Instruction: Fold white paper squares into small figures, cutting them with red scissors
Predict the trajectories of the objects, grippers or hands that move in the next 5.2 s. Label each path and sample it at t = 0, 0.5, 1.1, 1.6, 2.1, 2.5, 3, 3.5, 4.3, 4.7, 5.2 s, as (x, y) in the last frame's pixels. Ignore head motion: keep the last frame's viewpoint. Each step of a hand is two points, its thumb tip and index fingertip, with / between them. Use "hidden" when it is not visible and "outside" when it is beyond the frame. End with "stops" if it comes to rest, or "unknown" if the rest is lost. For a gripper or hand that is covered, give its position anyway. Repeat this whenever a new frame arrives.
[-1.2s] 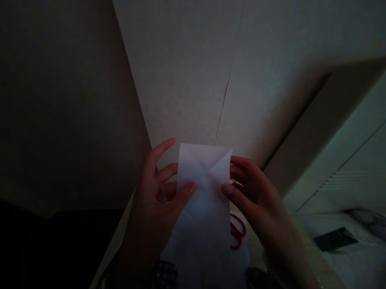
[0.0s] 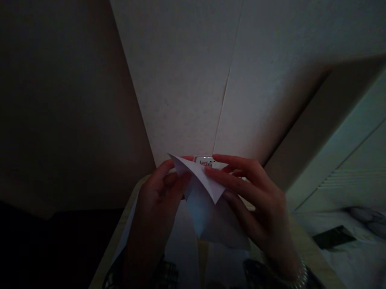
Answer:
white paper square: (211, 202) (209, 201) (216, 211) (217, 212) (219, 215) (217, 216) (218, 213) (218, 211) (218, 211) (218, 210) (218, 216)
left hand: (195, 168)/(195, 164) (203, 177)/(193, 159) (218, 198)/(218, 180) (208, 191)/(208, 191) (210, 193)/(208, 192) (211, 187)/(208, 192) (211, 187)/(211, 189) (211, 187)/(211, 189) (208, 183)/(209, 190) (208, 182)/(208, 191) (209, 188)/(212, 198)
right hand: (220, 187)/(203, 172) (206, 187)/(200, 161) (214, 179)/(217, 183) (222, 173)/(226, 179) (223, 172)/(234, 184) (221, 176)/(231, 185) (216, 180)/(222, 190) (216, 180)/(224, 190) (217, 181)/(224, 191) (220, 176)/(219, 180) (223, 174)/(224, 180)

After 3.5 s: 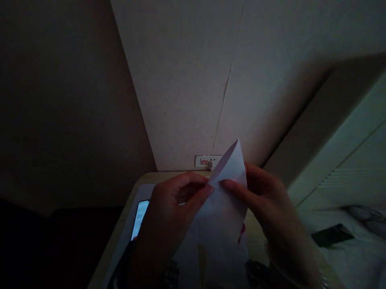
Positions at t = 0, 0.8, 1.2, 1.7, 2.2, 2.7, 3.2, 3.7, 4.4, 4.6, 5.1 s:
white paper square: (221, 210) (222, 211) (222, 210) (222, 216) (222, 217) (223, 218) (225, 220) (226, 222) (219, 225) stops
left hand: (214, 186)/(215, 188) (211, 182)/(213, 189) (211, 181)/(211, 190) (212, 187)/(215, 197) (211, 188)/(214, 199) (209, 187)/(214, 198) (211, 189)/(215, 201) (212, 190)/(216, 202) (214, 193)/(216, 205) stops
right hand: (219, 179)/(227, 189) (220, 180)/(227, 190) (223, 175)/(222, 179) (226, 173)/(227, 179) (227, 172)/(229, 182) (227, 174)/(230, 182) (227, 172)/(235, 186) (228, 170)/(236, 188) (234, 168)/(237, 175) (235, 168)/(241, 178) (221, 181)/(222, 176)

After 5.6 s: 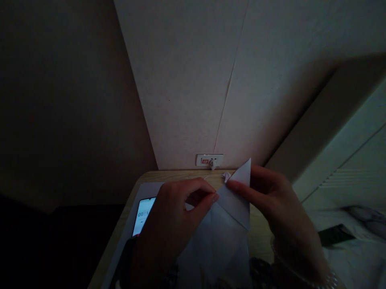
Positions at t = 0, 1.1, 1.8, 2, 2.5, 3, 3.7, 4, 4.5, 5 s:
white paper square: (221, 223) (213, 227) (213, 228) (214, 229) (214, 230) (217, 232) (208, 217) (208, 217) (210, 217) (213, 220)
left hand: (216, 194)/(217, 205) (210, 198)/(212, 208) (212, 198)/(213, 210) (212, 199)/(214, 211) (214, 200)/(215, 212) (215, 200)/(216, 213) (203, 188)/(205, 196) stops
right hand: (220, 186)/(225, 180) (231, 181)/(235, 184) (234, 177)/(241, 181) (234, 175)/(244, 185) (238, 170)/(246, 183) (242, 167)/(251, 185) (224, 183)/(228, 190) (224, 181)/(230, 190) (220, 182)/(226, 193) (221, 178)/(232, 196)

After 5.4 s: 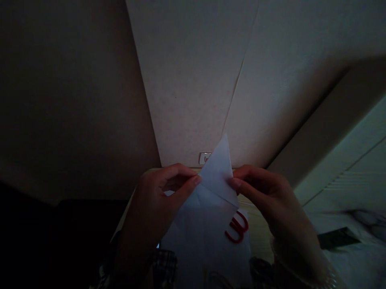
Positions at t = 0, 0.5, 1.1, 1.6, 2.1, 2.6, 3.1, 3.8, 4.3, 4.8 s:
white paper square: (207, 205) (211, 205) (213, 210) (210, 205) (203, 201) (206, 200) (201, 197) (201, 197) (201, 198) (205, 203)
left hand: (201, 178)/(202, 184) (203, 180)/(203, 188) (204, 183)/(204, 192) (201, 178)/(201, 184) (194, 174)/(194, 181) (193, 174)/(193, 181) (189, 172)/(189, 177) (188, 173)/(188, 179) (191, 172)/(191, 178) (196, 176)/(197, 182)
right hand: (221, 184)/(228, 188) (226, 176)/(233, 189) (228, 171)/(237, 188) (224, 179)/(232, 190) (220, 184)/(229, 192) (224, 182)/(231, 190) (224, 182)/(229, 189) (223, 184)/(226, 187) (224, 184)/(231, 195) (222, 182)/(231, 193)

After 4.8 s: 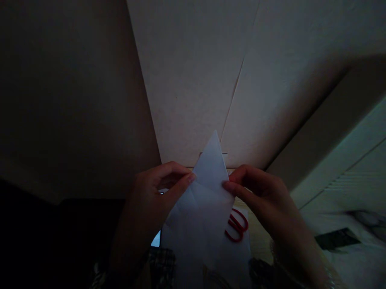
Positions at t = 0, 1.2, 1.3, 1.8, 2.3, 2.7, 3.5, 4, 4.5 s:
white paper square: (204, 202) (204, 214) (203, 217) (204, 221) (203, 214) (203, 213) (207, 214) (211, 221) (214, 223)
left hand: (195, 175)/(195, 182) (202, 187)/(203, 197) (203, 188)/(205, 198) (206, 191)/(206, 201) (202, 186)/(203, 194) (202, 182)/(202, 190) (205, 185)/(205, 192) (211, 189)/(210, 200) (214, 192)/(214, 203)
right hand: (220, 181)/(230, 192) (226, 172)/(229, 175) (224, 172)/(226, 175) (230, 169)/(236, 177) (222, 181)/(226, 182) (224, 180)/(229, 190) (226, 175)/(234, 189) (228, 170)/(240, 183) (233, 165)/(240, 178)

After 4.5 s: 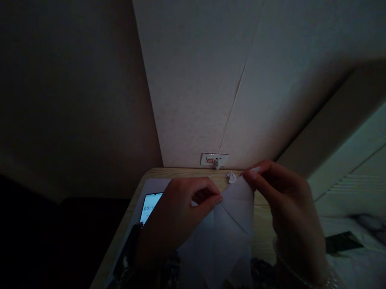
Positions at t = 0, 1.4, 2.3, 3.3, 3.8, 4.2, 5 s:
white paper square: (223, 226) (226, 173) (227, 175) (235, 181) (236, 183) (234, 179) (234, 179)
left hand: (222, 195)/(222, 206) (206, 173)/(209, 181) (220, 185)/(221, 177) (227, 195)/(227, 178) (228, 193)/(223, 167) (226, 183)/(217, 160) (222, 183)/(219, 169)
right hand: (242, 169)/(248, 182) (247, 177)/(248, 182) (239, 170)/(242, 170) (238, 168)/(251, 162) (241, 168)/(259, 158) (241, 169)/(261, 157) (240, 170)/(271, 155)

